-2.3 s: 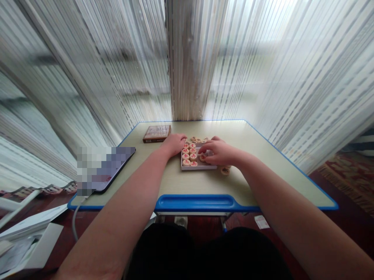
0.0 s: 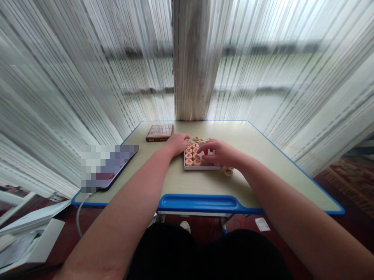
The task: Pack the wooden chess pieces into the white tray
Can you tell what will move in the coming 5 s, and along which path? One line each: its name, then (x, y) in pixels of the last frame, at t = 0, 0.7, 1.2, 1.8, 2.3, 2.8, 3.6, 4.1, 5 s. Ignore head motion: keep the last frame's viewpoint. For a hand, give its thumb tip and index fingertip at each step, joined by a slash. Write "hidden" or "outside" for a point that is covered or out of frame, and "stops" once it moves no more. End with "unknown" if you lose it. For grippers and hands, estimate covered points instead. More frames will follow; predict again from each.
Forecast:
right hand: (204, 157)/(197, 155) (201, 155)/(196, 155) (203, 155)/(196, 155) (210, 145)/(205, 146) (210, 146)/(205, 147) (194, 153)/(191, 153) (200, 147)/(198, 148) (204, 149)/(199, 151) (205, 148)/(197, 149)

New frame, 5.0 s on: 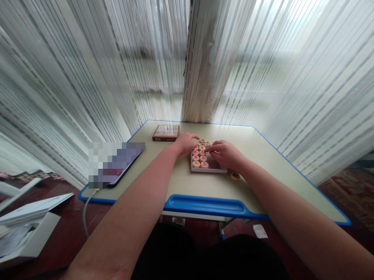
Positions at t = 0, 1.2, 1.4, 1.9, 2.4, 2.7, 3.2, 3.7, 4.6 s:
white tray: (208, 161) (208, 161) (208, 161) (208, 160) (204, 165) (205, 165) (203, 170) (202, 173) (202, 173)
left hand: (194, 143)/(199, 139) (190, 142)/(196, 141) (189, 142)/(195, 141) (190, 147)/(194, 140) (187, 145)/(192, 140) (187, 146)/(194, 140) (188, 142)/(195, 133) (186, 148)/(195, 140) (196, 145)/(196, 143)
right hand: (212, 151)/(204, 151) (212, 150)/(207, 151) (214, 148)/(209, 148) (218, 149)/(213, 146) (216, 152)/(210, 152) (215, 152)/(208, 152) (212, 155)/(206, 155) (212, 147)/(208, 149) (212, 149)/(209, 152)

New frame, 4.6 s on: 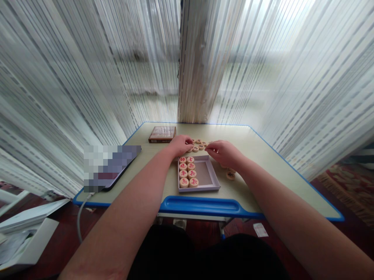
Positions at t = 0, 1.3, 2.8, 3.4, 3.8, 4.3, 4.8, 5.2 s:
round wooden chess piece with dark character: hidden (189, 151) hidden (191, 151) (192, 150) (195, 149) (202, 147) (204, 146)
left hand: (192, 146)/(192, 144) (193, 144)/(194, 142) (188, 154)/(197, 148) (190, 155)/(196, 150) (193, 152)/(196, 149) (197, 152)/(197, 147) (201, 152)/(206, 144) (205, 152)/(207, 144)

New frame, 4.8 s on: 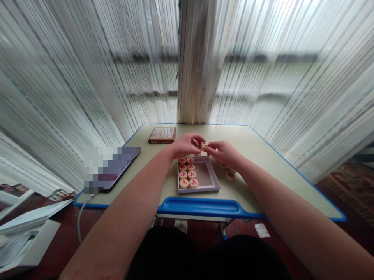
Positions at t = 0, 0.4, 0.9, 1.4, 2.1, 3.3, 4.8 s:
round wooden chess piece with dark character: (202, 147) (204, 146) (205, 147) (205, 157) (204, 164) stops
left hand: (201, 153)/(205, 144) (204, 153)/(206, 144) (208, 154)/(207, 147) (205, 161)/(207, 155) (204, 165)/(206, 160) (205, 152)/(207, 154) (187, 148)/(183, 149)
right hand: (204, 148)/(204, 153) (207, 145)/(208, 151) (206, 143)/(209, 152) (209, 138)/(210, 149) (208, 139)/(209, 149) (207, 142)/(208, 151) (201, 158)/(196, 156)

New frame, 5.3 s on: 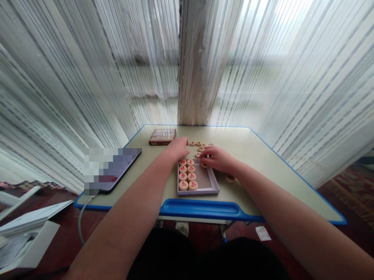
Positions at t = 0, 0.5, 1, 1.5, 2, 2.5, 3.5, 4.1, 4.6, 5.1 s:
round wooden chess piece with dark character: hidden (191, 147) (199, 146) (204, 148) (206, 148) (208, 146) (205, 143) (206, 145) (206, 142) (204, 161)
left hand: (186, 151)/(188, 146) (188, 154)/(193, 148) (201, 145)/(199, 145) (207, 144)/(204, 147) (208, 143)/(206, 147) (209, 146)/(206, 148) (204, 147)/(205, 142) (207, 148)/(206, 143) (208, 147)/(207, 141) (206, 164)/(205, 158)
right hand: (201, 159)/(199, 160) (204, 156)/(201, 157) (204, 151)/(203, 147) (201, 153)/(205, 149) (204, 152)/(208, 148) (206, 150)/(208, 143) (204, 147)/(206, 143) (208, 145)/(208, 146) (210, 143)/(209, 144) (210, 134)/(210, 144)

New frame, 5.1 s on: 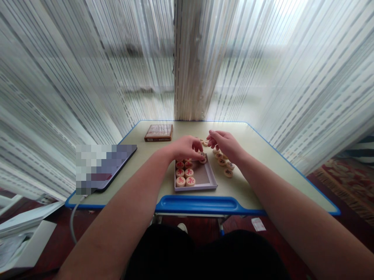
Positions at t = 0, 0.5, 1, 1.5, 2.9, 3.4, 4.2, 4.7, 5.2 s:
round wooden chess piece with dark character: hidden hidden hidden hidden (203, 149) (209, 149) (207, 167) stops
left hand: (204, 159)/(202, 153) (205, 161)/(203, 155) (205, 161)/(203, 156) (202, 157)/(202, 154) (189, 141)/(191, 142) (188, 143)/(190, 144) (188, 144)/(190, 146) (188, 145)/(190, 147) (189, 139)/(191, 146)
right hand: (208, 128)/(208, 139) (207, 131)/(207, 140) (207, 134)/(207, 141) (207, 141)/(206, 143) (207, 147)/(201, 148) (207, 150)/(205, 149) (206, 174)/(205, 169) (206, 173)/(202, 170) (206, 170)/(204, 168)

